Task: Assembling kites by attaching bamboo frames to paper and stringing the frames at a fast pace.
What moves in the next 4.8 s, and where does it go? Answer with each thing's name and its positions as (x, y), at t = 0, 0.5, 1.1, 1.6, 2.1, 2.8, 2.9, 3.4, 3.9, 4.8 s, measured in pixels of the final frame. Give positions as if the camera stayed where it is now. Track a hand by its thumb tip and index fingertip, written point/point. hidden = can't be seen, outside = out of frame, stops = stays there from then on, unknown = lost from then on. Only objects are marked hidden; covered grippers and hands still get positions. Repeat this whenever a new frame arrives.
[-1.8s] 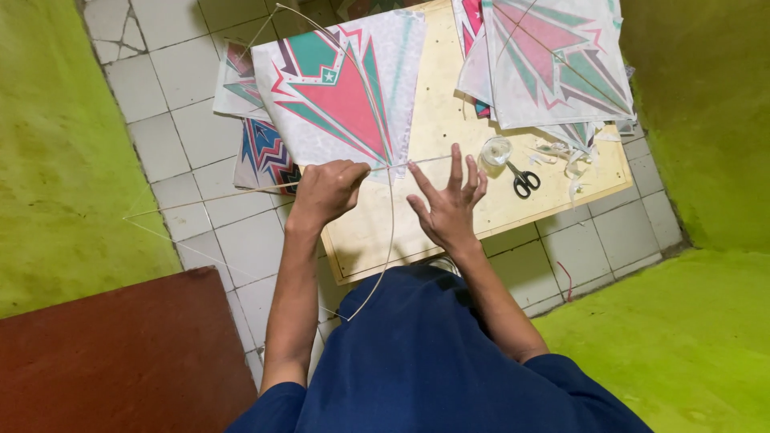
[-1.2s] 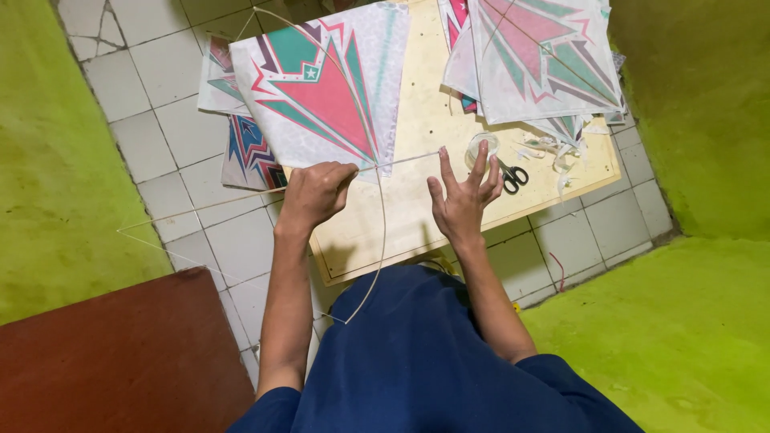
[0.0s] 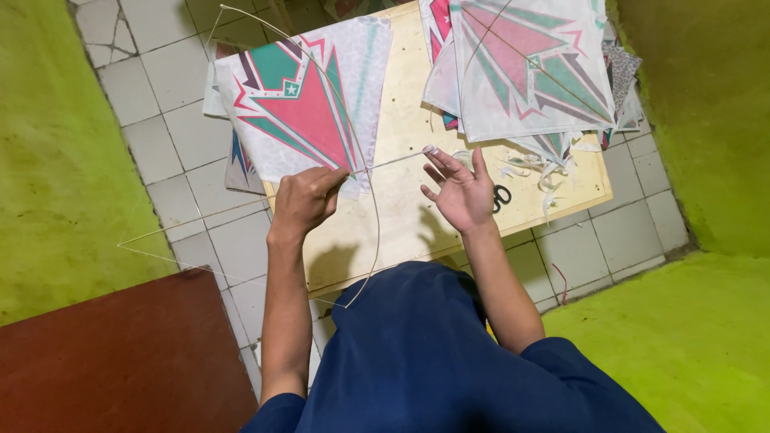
bamboo kite frame with string: (367, 170) (360, 172) (352, 175) (347, 170) (345, 174) (346, 171) (347, 171) (343, 172) (347, 174) (359, 179)
left hand: (340, 174)/(350, 176) (335, 179)/(341, 182) (327, 181)/(334, 184) (320, 178)/(326, 181) (317, 181)/(323, 185) (321, 181)/(327, 182) (322, 181)/(328, 183) (316, 181)/(323, 182) (323, 181)/(330, 184) (329, 185)/(339, 187)
right hand: (482, 149)/(432, 148) (474, 148)/(421, 141) (464, 156)/(418, 145) (458, 160)/(415, 149) (437, 172)/(425, 141) (444, 155)/(428, 138) (439, 154)/(422, 138) (429, 157)/(414, 145) (429, 164)/(426, 155) (446, 189)/(426, 158)

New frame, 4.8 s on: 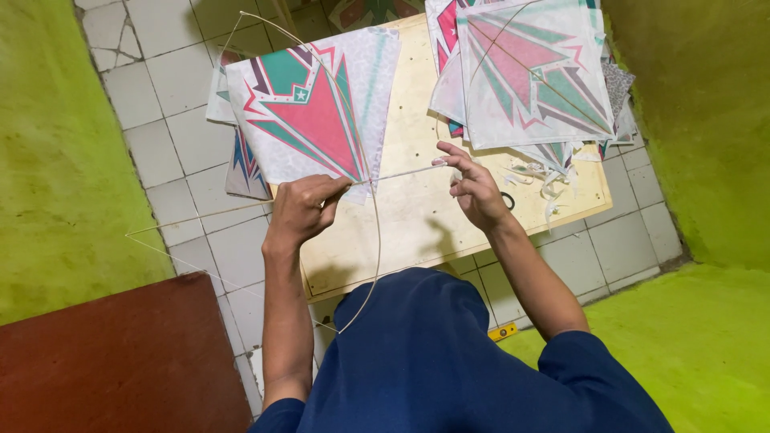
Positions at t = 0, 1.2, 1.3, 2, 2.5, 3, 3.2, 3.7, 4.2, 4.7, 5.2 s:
bamboo kite frame with string: (371, 180) (361, 174) (360, 173) (349, 166) (356, 160) (361, 153) (353, 141) (332, 140) (318, 152) (253, 165) (276, 140)
left hand: (342, 185)/(351, 188) (335, 180)/(343, 182) (336, 180)/(343, 181) (326, 178)/(333, 177) (330, 171)/(338, 172) (336, 164)/(343, 167) (329, 156)/(336, 157) (312, 158)/(317, 150) (308, 177)/(312, 163) (260, 188)/(259, 176) (282, 166)/(281, 156)
right hand: (454, 193)/(435, 162) (438, 187)/(434, 150) (435, 187)/(434, 146) (416, 182)/(412, 148) (437, 170)/(416, 139) (398, 180)/(369, 156) (392, 182)/(374, 164) (406, 172)/(416, 167) (454, 202)/(470, 206) (485, 196)/(499, 179) (451, 177)/(460, 168)

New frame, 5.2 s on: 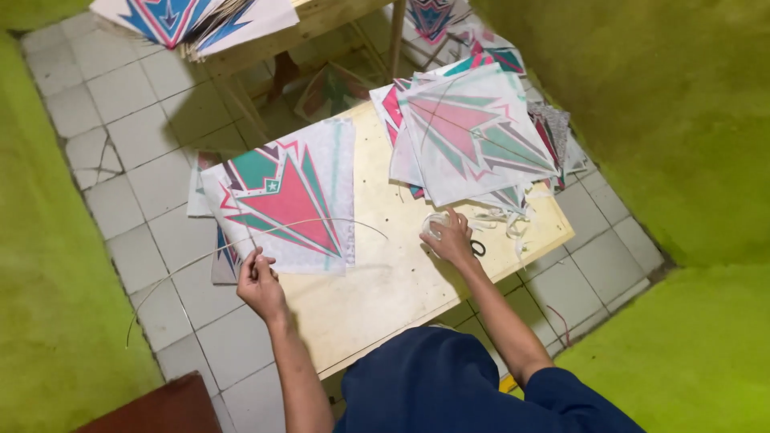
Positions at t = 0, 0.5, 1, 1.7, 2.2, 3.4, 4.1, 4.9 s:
bamboo kite frame with string: (251, 236) (279, 246) (287, 256) (268, 272) (268, 285) (244, 288) (207, 297) (241, 277)
left hand: (260, 258)/(259, 249) (287, 267)/(285, 257) (294, 276)/(291, 266) (280, 293)/(276, 283) (281, 304)/(276, 294) (263, 307)/(257, 298) (228, 317)/(220, 308) (253, 303)/(249, 292)
right hand: (422, 236)/(429, 226) (427, 236)/(433, 231) (428, 238)/(433, 232) (428, 238)/(433, 224) (432, 234)/(437, 222) (420, 244)/(428, 234) (422, 232)/(423, 201) (377, 246)/(376, 218)

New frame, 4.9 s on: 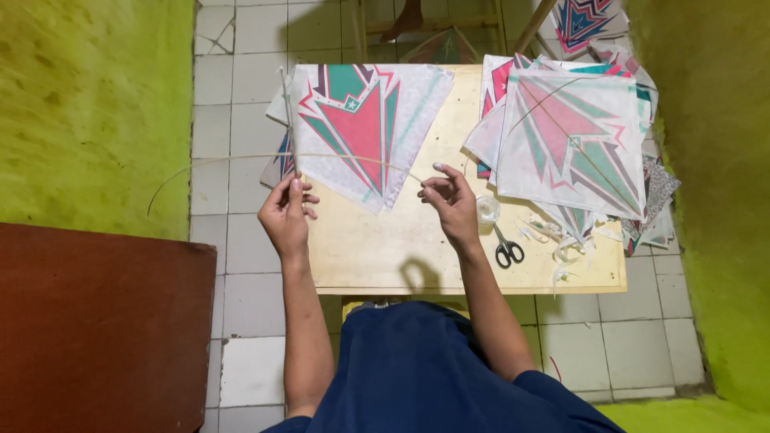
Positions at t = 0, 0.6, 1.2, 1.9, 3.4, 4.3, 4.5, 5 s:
bamboo kite frame with string: (295, 154) (315, 88) (161, 107) (207, 109) (282, 144) (213, 217) (230, 215) (301, 120)
left hand: (294, 181)/(295, 171) (318, 174)/(319, 162) (251, 155)/(251, 148) (284, 155)/(284, 148) (239, 213)/(285, 174) (340, 187)/(349, 176) (342, 192)/(350, 179) (258, 197)/(300, 174)
right hand: (425, 191)/(437, 165) (453, 143)/(480, 117) (390, 216)/(415, 195) (402, 223)/(429, 207) (508, 187)/(531, 171) (436, 188)/(451, 169) (442, 184)/(458, 167) (498, 158)/(514, 150)

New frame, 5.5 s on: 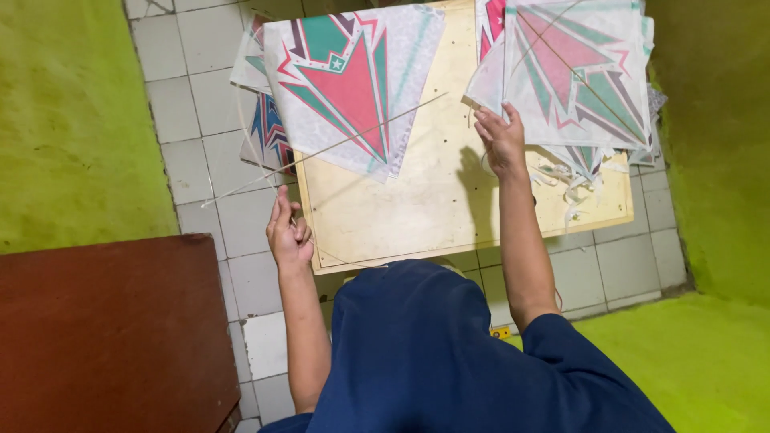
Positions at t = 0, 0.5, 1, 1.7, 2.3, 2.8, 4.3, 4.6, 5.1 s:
bamboo kite frame with string: (265, 177) (285, 177) (315, 186) (327, 187) (308, 194) (318, 184) (304, 184) (302, 187) (298, 193)
small clear glue jar: (494, 166) (493, 167) (490, 161) (487, 162) (480, 161) (483, 163) (471, 161) stops
left hand: (280, 199)/(282, 187) (302, 196)/(301, 184) (343, 207)/(332, 194) (351, 205)/(342, 196) (348, 204)/(340, 193) (344, 203)/(338, 192) (332, 199)/(328, 192) (330, 200)/(325, 193) (325, 206)/(322, 200)
right hand: (480, 116)/(506, 102) (492, 176)/(504, 162) (476, 166)/(485, 159) (477, 173)/(494, 163) (468, 175)/(479, 167) (469, 176)/(485, 168) (394, 241)/(407, 215) (400, 234)/(409, 214) (417, 224)/(416, 210)

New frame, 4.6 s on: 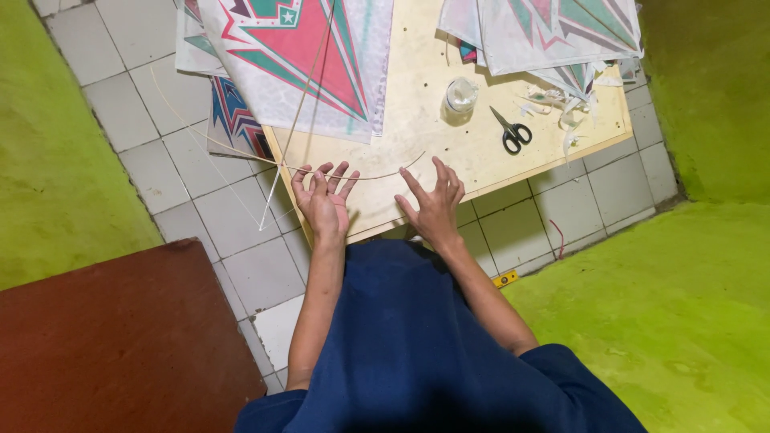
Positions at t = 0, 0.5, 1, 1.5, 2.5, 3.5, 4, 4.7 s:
bamboo kite frame with string: (280, 165) (278, 173) (275, 173) (275, 174) (273, 177) (276, 173) (277, 175) (310, 202)
left hand: (314, 173)/(308, 167) (311, 181)/(306, 175) (308, 180)/(303, 174) (308, 181)/(302, 175) (306, 183)/(300, 177) (308, 179)/(303, 173) (310, 183)/(304, 176) (339, 205)/(334, 201)
right hand: (397, 195)/(402, 172) (412, 182)/(409, 167) (403, 188)/(410, 165) (398, 195)/(402, 168) (406, 183)/(412, 160) (425, 174)/(419, 153) (413, 203)/(398, 184) (456, 120)/(474, 68)

